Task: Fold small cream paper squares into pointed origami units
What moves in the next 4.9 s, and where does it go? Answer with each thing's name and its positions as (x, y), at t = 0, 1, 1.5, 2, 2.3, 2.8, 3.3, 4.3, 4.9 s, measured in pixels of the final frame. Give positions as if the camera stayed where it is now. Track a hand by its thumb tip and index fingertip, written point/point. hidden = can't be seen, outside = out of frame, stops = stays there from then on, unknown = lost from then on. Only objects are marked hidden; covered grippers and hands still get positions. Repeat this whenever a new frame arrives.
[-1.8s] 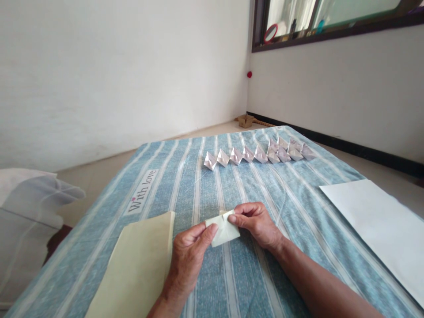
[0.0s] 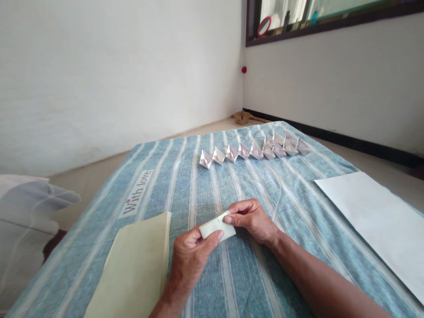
small folded cream paper: (219, 228) (221, 234) (220, 235) (221, 240) (223, 242) (220, 228) (220, 224) (221, 220) (219, 252)
left hand: (221, 233)/(220, 227) (224, 234)/(220, 232) (221, 230)/(220, 227) (221, 232)/(222, 235) (222, 233)/(223, 238) (215, 232)/(221, 231) (215, 233)/(222, 228) (220, 234)/(226, 229) (221, 241)/(221, 234)
right hand: (224, 221)/(226, 221) (224, 217)/(229, 221) (222, 221)/(226, 225) (222, 226)/(225, 228) (220, 231)/(224, 232) (222, 230)/(225, 222) (222, 224)/(224, 217) (219, 224)/(231, 234) (221, 240)/(232, 248)

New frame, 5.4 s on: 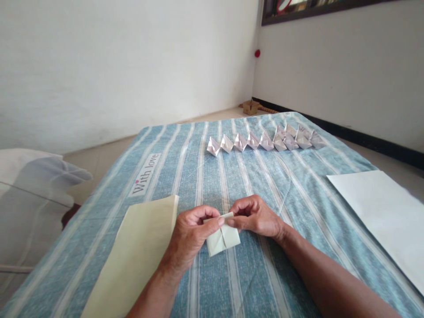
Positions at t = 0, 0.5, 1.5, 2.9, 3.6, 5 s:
small folded cream paper: (222, 235) (223, 235) (223, 223) (228, 212) (228, 212) (225, 241)
left hand: (224, 220)/(220, 222) (225, 220)/(221, 221) (218, 210)/(216, 212) (223, 218)/(227, 214) (227, 219)/(231, 212) (228, 229)/(224, 236)
right hand: (226, 226)/(230, 227) (226, 222)/(230, 223) (228, 211)/(233, 219) (234, 198)/(242, 207) (234, 199)/(242, 207) (224, 227)/(232, 230)

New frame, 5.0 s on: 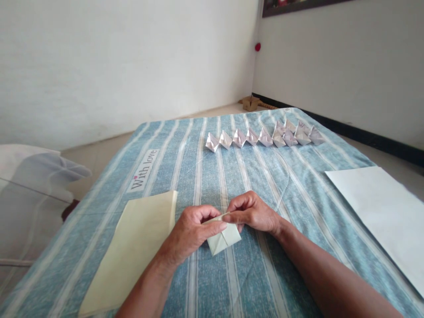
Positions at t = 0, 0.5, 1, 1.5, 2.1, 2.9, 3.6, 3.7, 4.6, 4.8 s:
small folded cream paper: (223, 235) (224, 239) (216, 218) (220, 216) (226, 212) (219, 209) (211, 215) (211, 215) hidden hidden
left hand: (226, 224)/(221, 230) (225, 226)/(221, 237) (215, 210)/(212, 218) (216, 208)/(213, 218) (220, 207)/(218, 215) (209, 203)/(209, 206) (205, 206)/(210, 212) (205, 205)/(209, 212) (202, 224)/(215, 206) (203, 226)/(214, 208)
right hand: (221, 221)/(229, 225) (222, 226)/(230, 228) (221, 215)/(230, 221) (224, 210)/(231, 215) (223, 205)/(235, 212) (228, 197)/(234, 204) (212, 225)/(210, 221) stops

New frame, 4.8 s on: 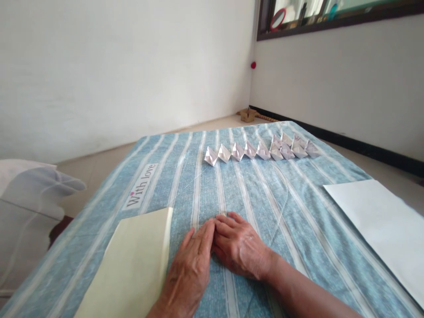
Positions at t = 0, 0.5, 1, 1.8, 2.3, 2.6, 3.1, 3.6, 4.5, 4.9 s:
left hand: (202, 247)/(214, 227) (199, 252)/(216, 229) (202, 252)/(219, 234) stops
right hand: (210, 245)/(210, 244) (221, 255)/(213, 248) (225, 250)/(221, 239) (224, 239)/(224, 223) (218, 245)/(217, 224) (220, 244)/(222, 217) (221, 241)/(222, 216) (223, 245)/(226, 218) (221, 248)/(226, 221) (220, 242)/(223, 216)

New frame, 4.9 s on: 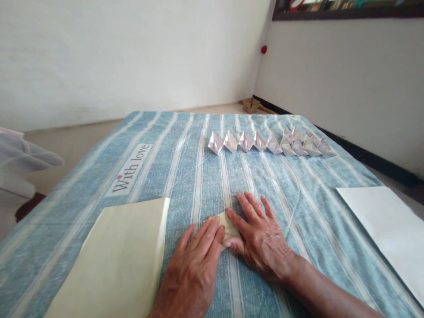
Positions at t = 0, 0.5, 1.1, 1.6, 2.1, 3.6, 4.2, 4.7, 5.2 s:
small folded cream paper: (227, 228) (228, 233) (227, 228) (228, 228) (226, 227) (227, 229) (226, 230) (220, 228) (225, 241)
left hand: (209, 251)/(225, 232) (213, 251)/(225, 231) (207, 251)/(225, 232) (208, 251)/(225, 233) (208, 251)/(224, 231) (210, 248)/(224, 232) (215, 245)/(224, 229) (206, 251)/(219, 233) (210, 236)/(217, 234)
right hand: (224, 242)/(228, 212) (220, 252)/(220, 213) (225, 243)/(229, 209) (225, 244)/(230, 212) (223, 267)/(227, 228) (233, 242)/(237, 226) (230, 245)/(233, 222) (235, 245)/(236, 214) (241, 248)/(235, 224)

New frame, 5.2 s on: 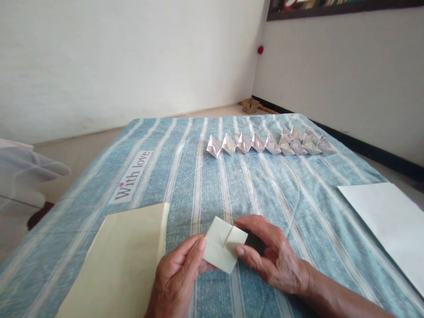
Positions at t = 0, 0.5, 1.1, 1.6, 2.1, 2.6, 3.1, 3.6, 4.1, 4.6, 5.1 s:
small folded cream paper: (224, 245) (228, 251) (226, 252) (227, 255) (226, 256) (225, 259) (226, 263) (232, 215) (235, 216) (232, 205) (235, 206)
left hand: (209, 241)/(217, 237) (213, 245)/(224, 243) (226, 263)/(225, 271) (229, 264)/(226, 270) (233, 268)/(233, 267) (231, 271)/(232, 270) (231, 278)/(231, 266) (237, 223)/(236, 218) (240, 223)/(238, 222) (240, 208)/(238, 202) (242, 206)/(243, 204)
right hand: (239, 251)/(233, 228) (242, 240)/(241, 253) (243, 241)/(243, 251) (240, 247)/(237, 258) (238, 257)/(236, 264) (237, 259)/(241, 268) (245, 264)/(246, 265) (258, 214)/(255, 227) (254, 212)/(257, 229) (254, 212)/(255, 195) (239, 233)/(244, 200)

